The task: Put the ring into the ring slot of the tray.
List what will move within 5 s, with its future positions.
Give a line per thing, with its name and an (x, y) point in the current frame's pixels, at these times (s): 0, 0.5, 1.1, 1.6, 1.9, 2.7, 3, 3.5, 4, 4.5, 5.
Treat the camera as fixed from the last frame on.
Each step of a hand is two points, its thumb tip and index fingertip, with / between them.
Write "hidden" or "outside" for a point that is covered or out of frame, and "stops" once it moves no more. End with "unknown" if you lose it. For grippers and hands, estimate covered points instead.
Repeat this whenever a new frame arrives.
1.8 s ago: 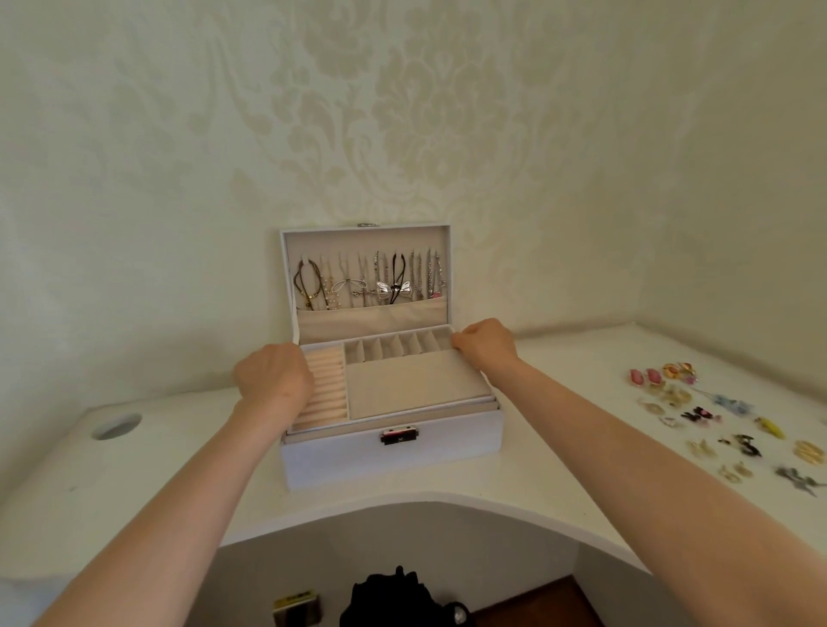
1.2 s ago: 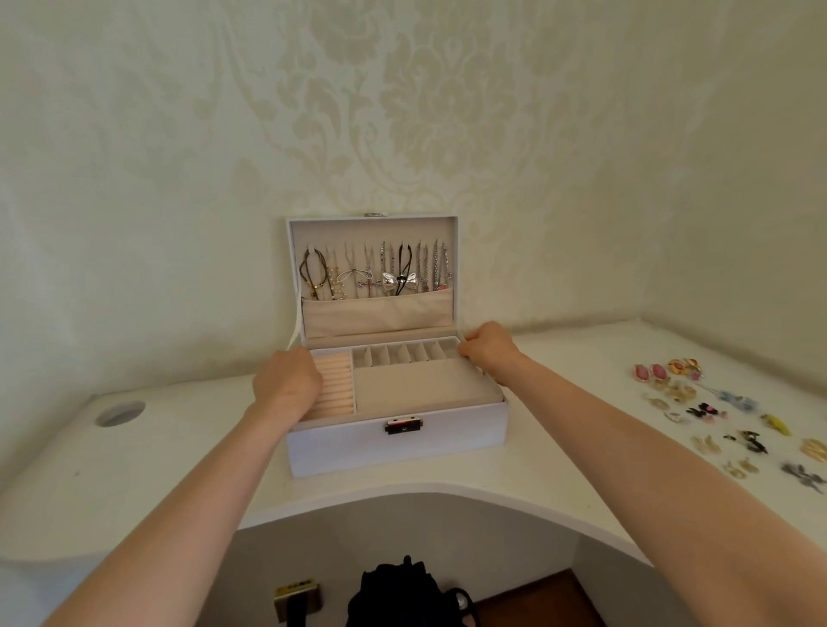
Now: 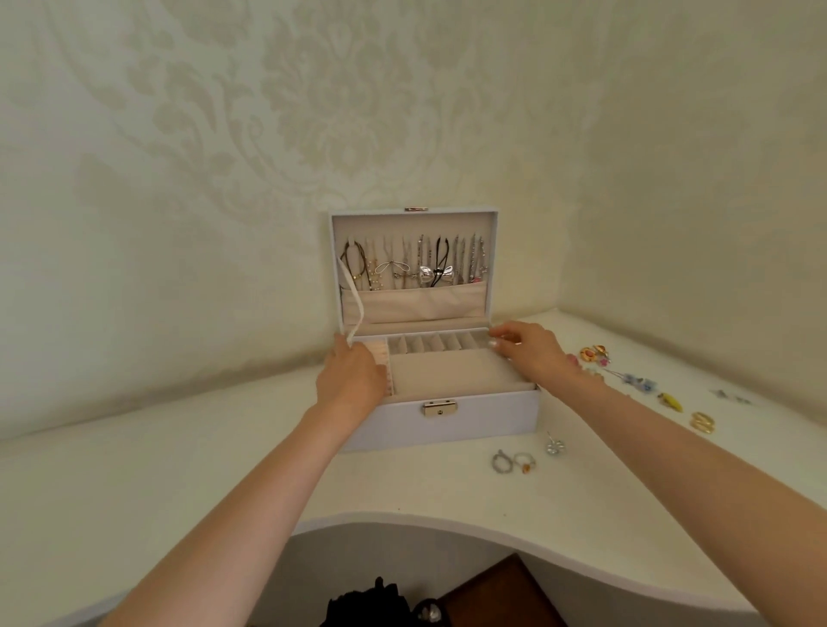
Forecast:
silver band ring: (501, 462) (501, 462) (502, 458) (497, 433) (447, 378) stops
gold ring with amber stone: (525, 463) (525, 463) (525, 461) (512, 443) (491, 360) (488, 379) (488, 379) hidden hidden hidden hidden
ring with blue stones: (554, 446) (554, 446) (554, 446) (554, 446) (554, 446) (552, 440) (468, 337) (396, 329) (368, 334) (368, 340) (367, 344)
left hand: (374, 360)/(356, 352) (510, 424)/(501, 404) (517, 467)/(511, 446) (506, 440)/(500, 423) (459, 385)/(449, 375) (431, 359)/(442, 350) (457, 357)/(452, 335) (402, 340)/(402, 327) (374, 336)/(374, 333) (370, 333)/(375, 331) (360, 335)/(368, 335)
right hand: (493, 340)/(489, 333) (501, 369)/(490, 369) (525, 450)/(517, 440) (511, 443)/(512, 443) (490, 362)/(491, 362) (555, 446)/(556, 432) (470, 340)/(472, 338) (430, 351)/(435, 343) (433, 389)/(432, 366) (432, 375)/(434, 363) (471, 388)/(471, 371)

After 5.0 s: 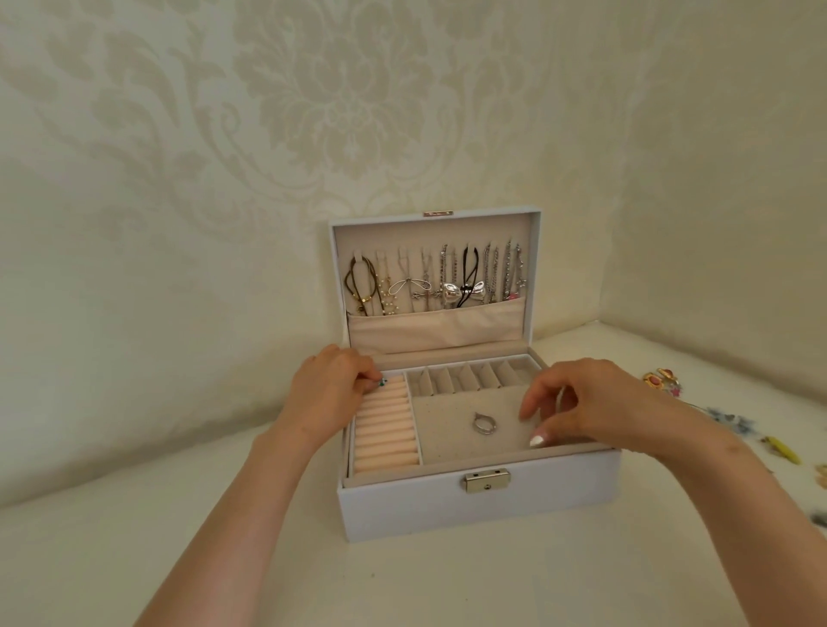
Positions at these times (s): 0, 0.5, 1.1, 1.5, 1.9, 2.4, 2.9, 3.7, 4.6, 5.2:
gold ring with amber stone: hidden (489, 398) (456, 404) (382, 381) stops
left hand: (373, 370)/(382, 368) (471, 416)/(465, 392) (457, 412)/(451, 403) (394, 386)/(387, 384) (381, 382)/(371, 379) (379, 389)/(383, 368) (372, 378)/(395, 364) (390, 376)/(376, 381) (377, 379)/(380, 373) (379, 382)/(382, 385)
right hand: (523, 445)/(522, 423) (493, 405)/(488, 390) (459, 414)/(457, 401) (464, 433)/(464, 415) (464, 431)/(465, 418) (465, 430)/(465, 417) (465, 428)/(467, 417) (466, 422)/(465, 417) (469, 433)/(464, 415) (473, 430)/(465, 410)

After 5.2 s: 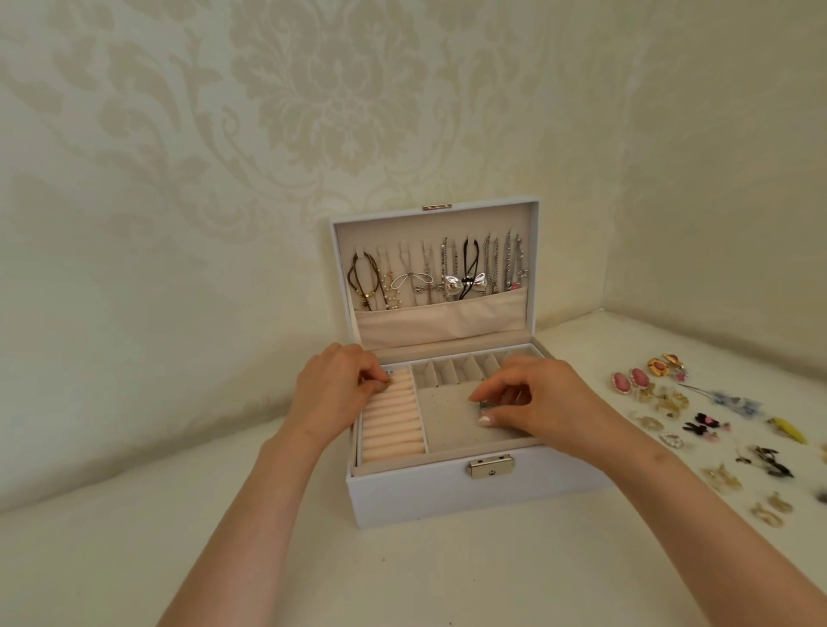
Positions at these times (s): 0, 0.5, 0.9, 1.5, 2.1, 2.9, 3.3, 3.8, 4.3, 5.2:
silver band ring: (487, 407) (473, 390) (461, 393) (385, 377) (388, 383) stops
pink oval earring: (620, 381) (620, 381) (620, 381) (620, 381) (620, 381) (620, 381) (620, 381) (624, 384) (597, 332) hidden
left hand: (385, 375)/(388, 377) (478, 422)/(463, 391) (464, 405)/(457, 389) (386, 385)/(391, 374) (382, 386)/(388, 378) (368, 372)/(390, 372) (459, 363)/(461, 340) (504, 355)/(518, 341) (473, 352)/(483, 340) (517, 358)/(518, 349)
right hand: (477, 418)/(469, 399) (480, 402)/(476, 388) (472, 412)/(467, 397) (467, 400)/(463, 398) (467, 400)/(462, 398) (479, 386)/(472, 389) (480, 363)/(470, 363) (627, 377)/(597, 369) (593, 335)/(585, 319) (619, 336)/(600, 338)

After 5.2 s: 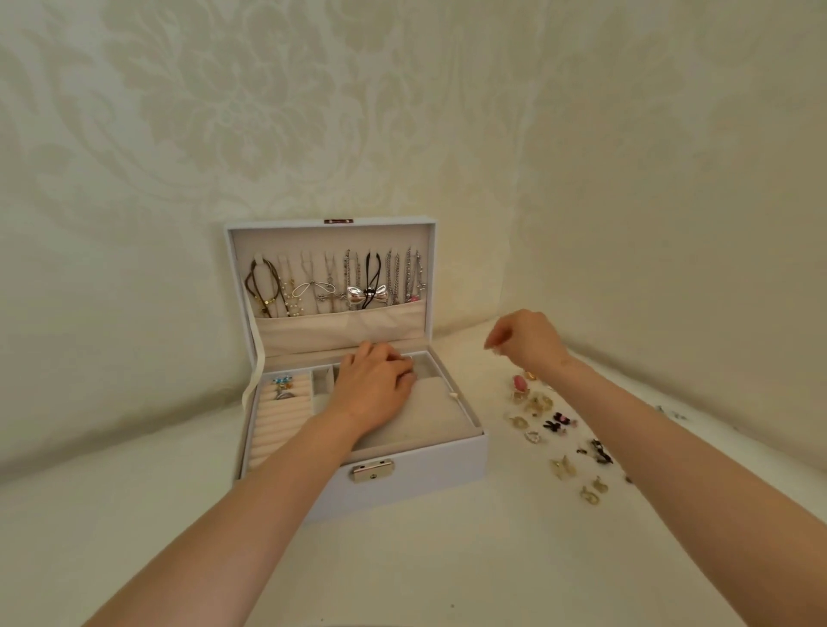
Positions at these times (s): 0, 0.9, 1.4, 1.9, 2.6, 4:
pink oval earring: (521, 384) (436, 352) (413, 361) (414, 374) (455, 373) hidden
pale gold pearl earring: (519, 398) (519, 398) (519, 398) (519, 398) (519, 398) (466, 355)
left hand: (412, 366)/(416, 356) (385, 365)/(406, 360) (387, 369)/(409, 370) (394, 372)/(411, 373) (439, 369)/(453, 367) (458, 357)/(465, 345)
right hand: (502, 347)/(487, 348) (441, 357)/(442, 342) (413, 363)/(414, 354) (441, 367)/(448, 374) (490, 349)/(489, 367) (473, 363)/(472, 352)

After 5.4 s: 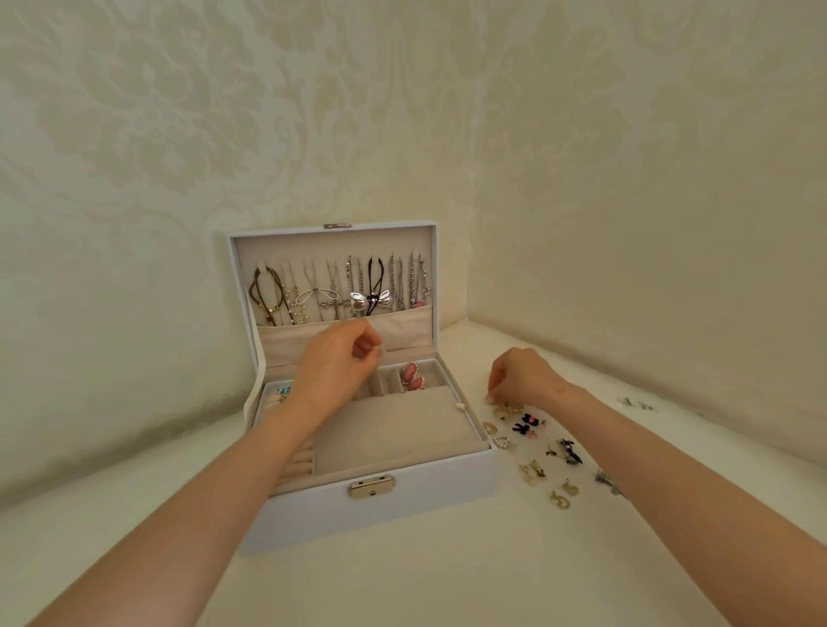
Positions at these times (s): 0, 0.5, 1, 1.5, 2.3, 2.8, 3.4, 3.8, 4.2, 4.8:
pale gold pearl earring: (379, 348) (399, 367) (401, 364) (397, 368) hidden hidden hidden hidden hidden hidden
pale gold pearl earring: (492, 399) (478, 382) (461, 363) (433, 357) (405, 375) (401, 357) (398, 359) (402, 374) (404, 375) (401, 381)
left hand: (379, 350)/(381, 346) (398, 366)/(403, 363) (405, 360)/(401, 361) (398, 366)/(396, 366) (396, 369)/(404, 367) (394, 357)/(399, 344) (393, 370)/(398, 356) (396, 379)/(401, 371) (400, 375)/(403, 371) (391, 383)/(405, 372)
right hand: (488, 403)/(492, 396) (481, 387)/(475, 381) (463, 363)/(459, 361) (436, 358)/(430, 356) (426, 362)/(407, 368) (405, 370)/(403, 350) (400, 362)/(400, 357) (409, 377)/(406, 371) (413, 376)/(408, 367) (416, 378)/(401, 360)

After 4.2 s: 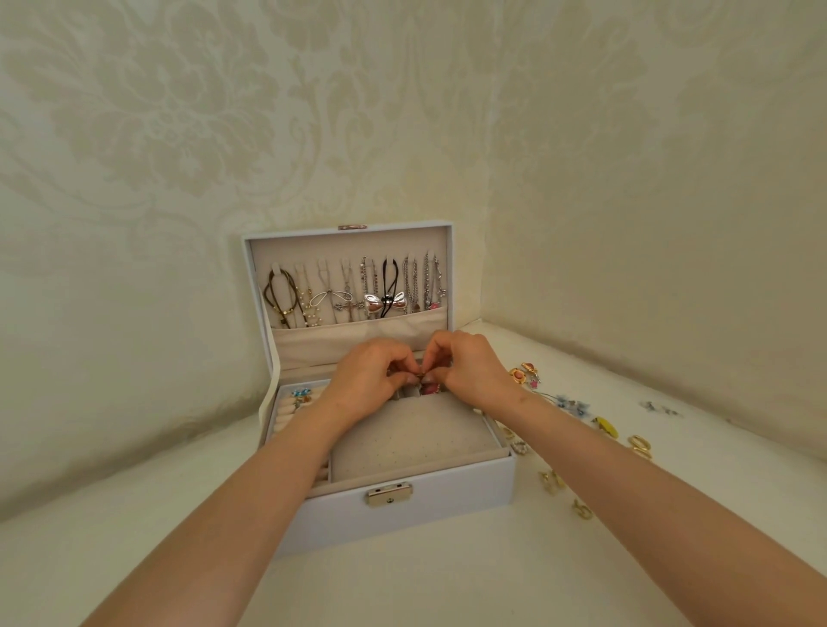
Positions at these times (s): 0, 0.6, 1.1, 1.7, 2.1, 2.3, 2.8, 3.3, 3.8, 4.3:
small gold earring: (520, 416) (520, 416) (520, 416) (520, 416) (520, 416) (520, 416) (500, 382) (475, 369) (449, 358) (405, 359)
small gold earring: (534, 411) (534, 411) (534, 411) (534, 411) (534, 411) (534, 411) (534, 411) (534, 411) (534, 411) (515, 396)
left hand: (416, 379)/(418, 374) (406, 387)/(420, 376) (411, 392)/(414, 376) (420, 383)/(423, 380) (417, 380)/(416, 381) (414, 381)/(415, 382) (420, 378)/(418, 378) (474, 394)/(466, 371) (451, 366)/(442, 366) (405, 361)/(400, 353)
right hand: (429, 380)/(423, 370) (432, 381)/(417, 363) (424, 384)/(417, 371) (444, 364)/(430, 358) (500, 370)/(481, 368) (523, 410)/(507, 405) (501, 379)/(506, 377) (475, 370)/(475, 358) (506, 387)/(506, 377) (515, 385)/(511, 390)

